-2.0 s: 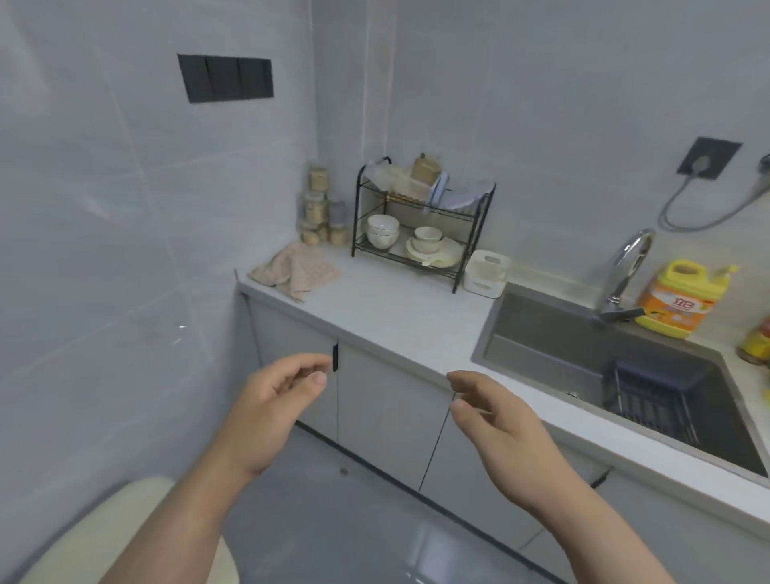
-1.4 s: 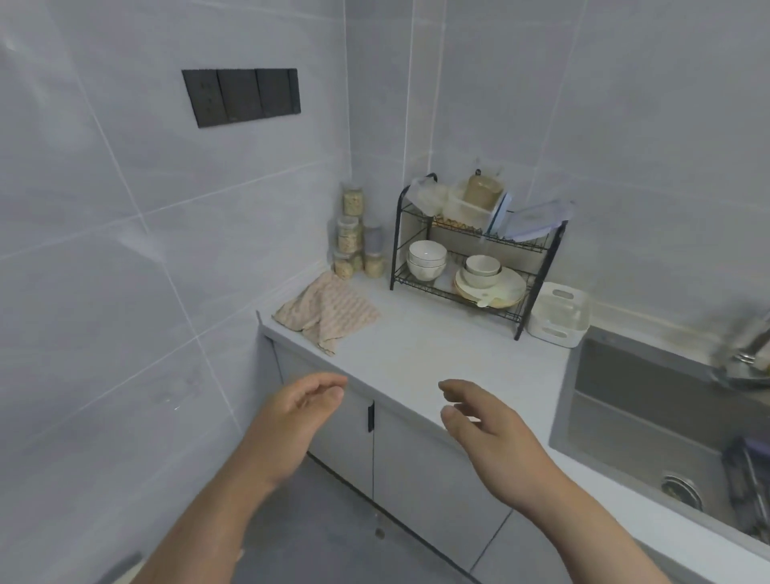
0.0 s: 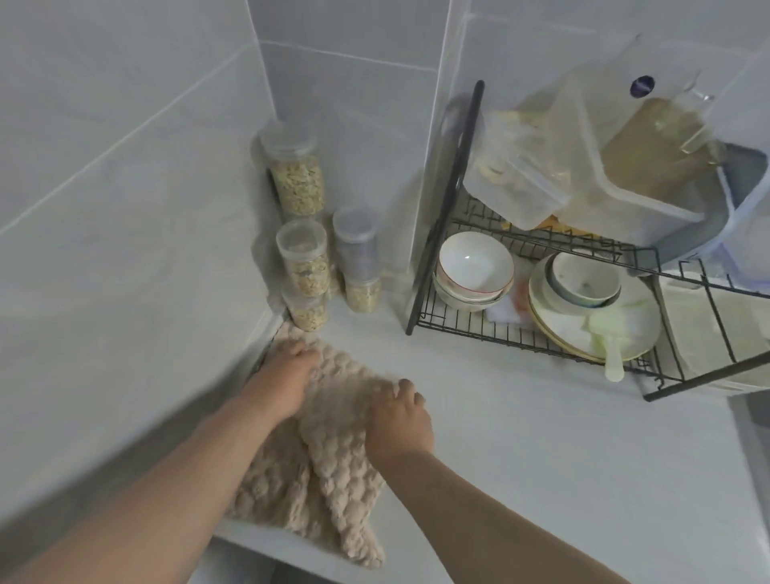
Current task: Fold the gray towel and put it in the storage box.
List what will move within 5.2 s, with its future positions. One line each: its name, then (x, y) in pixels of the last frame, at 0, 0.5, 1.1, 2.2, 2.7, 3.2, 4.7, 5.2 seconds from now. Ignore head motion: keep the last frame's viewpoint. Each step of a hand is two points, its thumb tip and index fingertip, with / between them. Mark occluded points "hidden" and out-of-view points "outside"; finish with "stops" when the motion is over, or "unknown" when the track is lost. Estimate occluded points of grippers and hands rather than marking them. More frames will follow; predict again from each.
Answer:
beige textured towel: (322, 452) (337, 476) (518, 515) (540, 491) (565, 524) (569, 547) (590, 544) (644, 555)
left hand: (288, 375)/(314, 359) (298, 380)/(298, 375) (492, 494)/(486, 449) (477, 376)/(486, 373) (485, 430)/(497, 434) (470, 558)/(488, 567) outside/(587, 488) (511, 514)/(483, 475)
right hand: (382, 427)/(387, 396) (416, 405)/(425, 407) (598, 487)/(611, 444) (632, 412)/(627, 404) (691, 488)/(676, 486) outside (695, 564)/(681, 529) (764, 549)/(738, 515)

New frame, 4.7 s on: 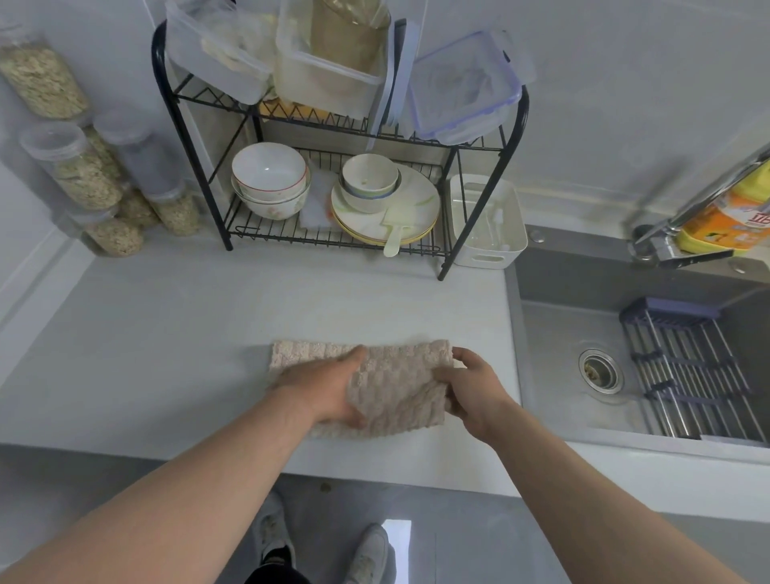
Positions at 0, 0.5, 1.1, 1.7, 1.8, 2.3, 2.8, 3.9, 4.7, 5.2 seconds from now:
beige textured towel: (373, 387) (395, 377) (380, 376) (365, 383) (365, 382) (395, 368) (383, 350) (404, 231) hidden hidden
left hand: (371, 427)/(369, 344) (294, 369)/(286, 351) (250, 385)/(246, 357) (254, 377)/(246, 353) (276, 355)/(268, 342) (375, 365)/(388, 343) (340, 360)/(346, 331) (373, 227)/(379, 187) outside unknown
right hand: (438, 378)/(432, 357) (465, 347)/(455, 329) (328, 373)/(355, 342) (391, 392)/(405, 394) (392, 386)/(404, 386) (455, 308)/(424, 310) (419, 368)/(402, 331) (450, 271)/(455, 222) unknown

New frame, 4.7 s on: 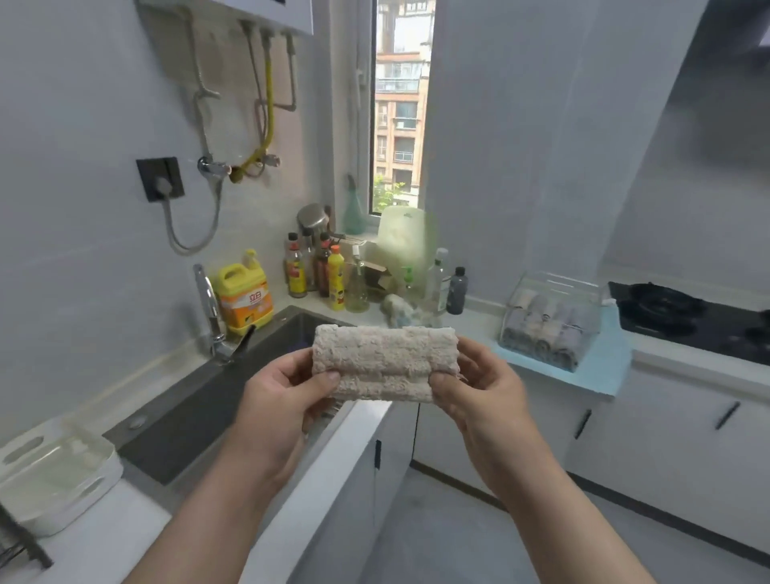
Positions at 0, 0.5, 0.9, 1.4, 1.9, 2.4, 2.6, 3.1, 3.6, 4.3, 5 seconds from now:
beige textured towel: (385, 362) (571, 341) (549, 287) (566, 274) (592, 271) (594, 275) (603, 280) (611, 297) (578, 302) (570, 329) (566, 339)
left hand: (340, 380)/(340, 352) (527, 338)/(518, 312) (516, 286)/(518, 269) (548, 267)/(550, 268) (589, 258)/(586, 257) (591, 263)/(588, 266) (569, 278)/(567, 282) (571, 342)/(566, 345) (557, 334)/(559, 342) (548, 332)/(552, 339) (549, 332)/(553, 340)
right hand: (425, 382)/(436, 337) (612, 364)/(634, 334) (575, 300)/(596, 276) (583, 281)/(593, 275) (623, 271)/(626, 263) (597, 275)/(599, 257) (605, 284)/(608, 266) (612, 301)/(616, 284) (580, 307)/(578, 291) (556, 335)/(563, 329) (567, 326)/(576, 335)

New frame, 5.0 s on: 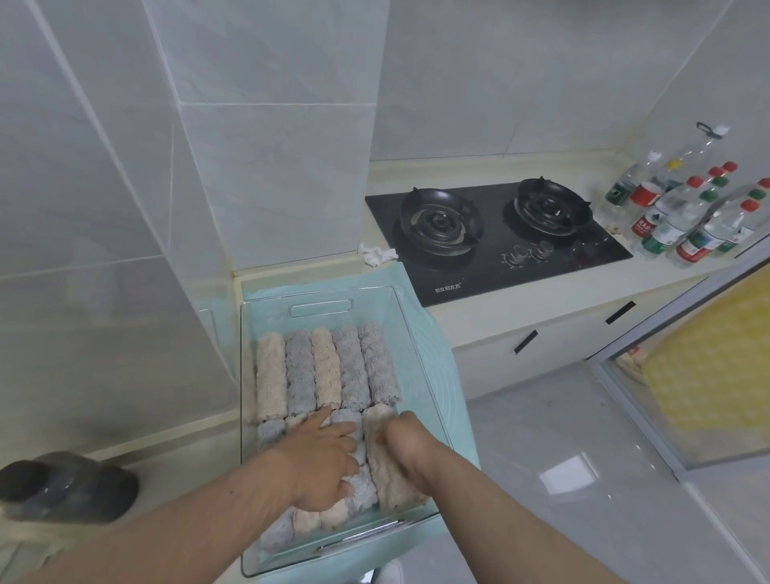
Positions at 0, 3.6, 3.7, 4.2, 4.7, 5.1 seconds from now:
beige textured towel: (390, 464) (403, 447) (402, 450) (406, 459) stops
left hand: (357, 479)/(363, 459) (438, 507)/(411, 512) (419, 502)/(399, 510) (404, 502)/(396, 504) (404, 500)/(395, 512) (401, 464)/(392, 444)
right hand: (383, 440)/(394, 419) (397, 401)/(416, 401) (395, 399)/(404, 405) (380, 406)/(357, 423) (381, 418)/(352, 436) (372, 362)/(348, 359)

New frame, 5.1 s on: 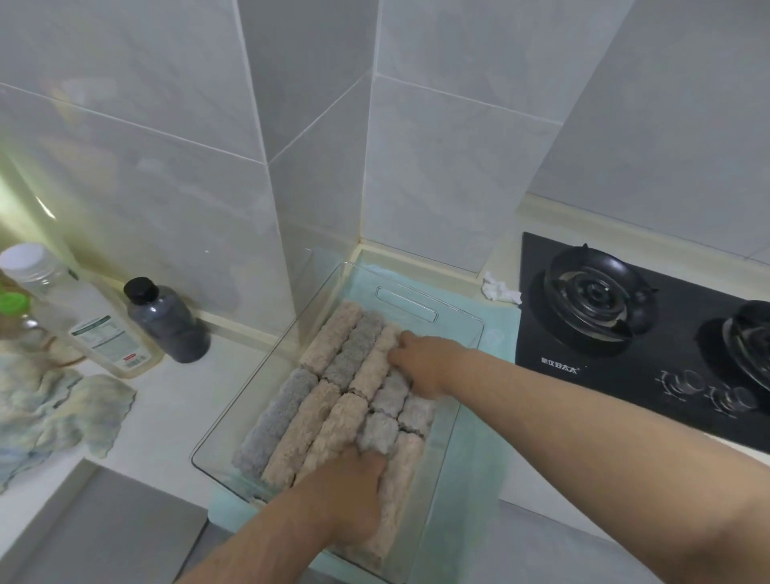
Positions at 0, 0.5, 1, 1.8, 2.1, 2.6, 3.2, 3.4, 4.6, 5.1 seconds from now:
left hand: (376, 489)/(385, 466) (371, 488)/(374, 463) (373, 492)/(379, 463) (338, 464)/(331, 447) (313, 445)/(300, 415) (298, 422)/(299, 404) (330, 495)/(306, 480) (317, 480)/(301, 482) (311, 475)/(311, 471) (289, 475)/(294, 486)
right hand: (418, 378)/(400, 362) (421, 402)/(433, 404) (413, 401)/(381, 402) (386, 385)/(358, 390) (372, 361)/(348, 346) (350, 374)/(331, 368) (365, 410)/(359, 403) (393, 381)/(389, 383) (413, 346)/(378, 338) (404, 352)/(375, 349)

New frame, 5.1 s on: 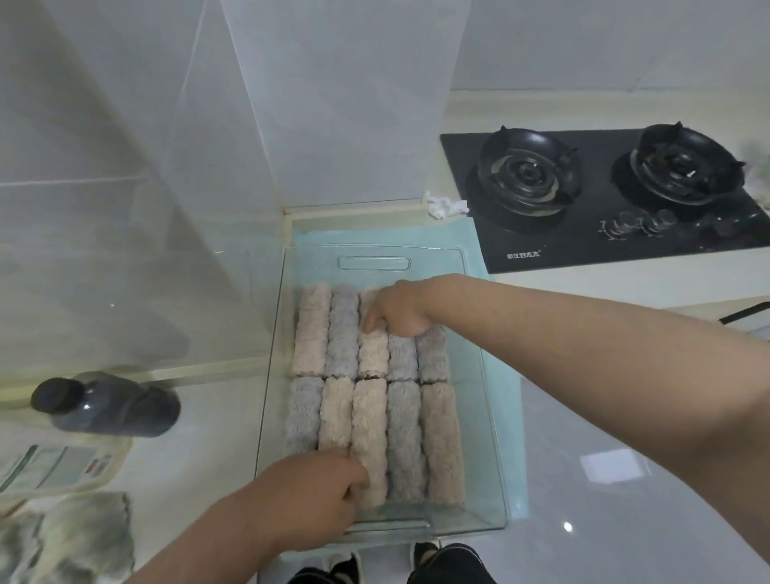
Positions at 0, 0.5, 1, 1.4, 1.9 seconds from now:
left hand: (350, 488)/(358, 492) (360, 495)/(347, 493) (360, 484)/(352, 491) (372, 484)/(364, 497) (380, 501)/(377, 502)
right hand: (397, 313)/(363, 322) (378, 325)/(340, 324) (347, 335)/(319, 331) (402, 337)/(394, 348) (419, 371)/(395, 395)

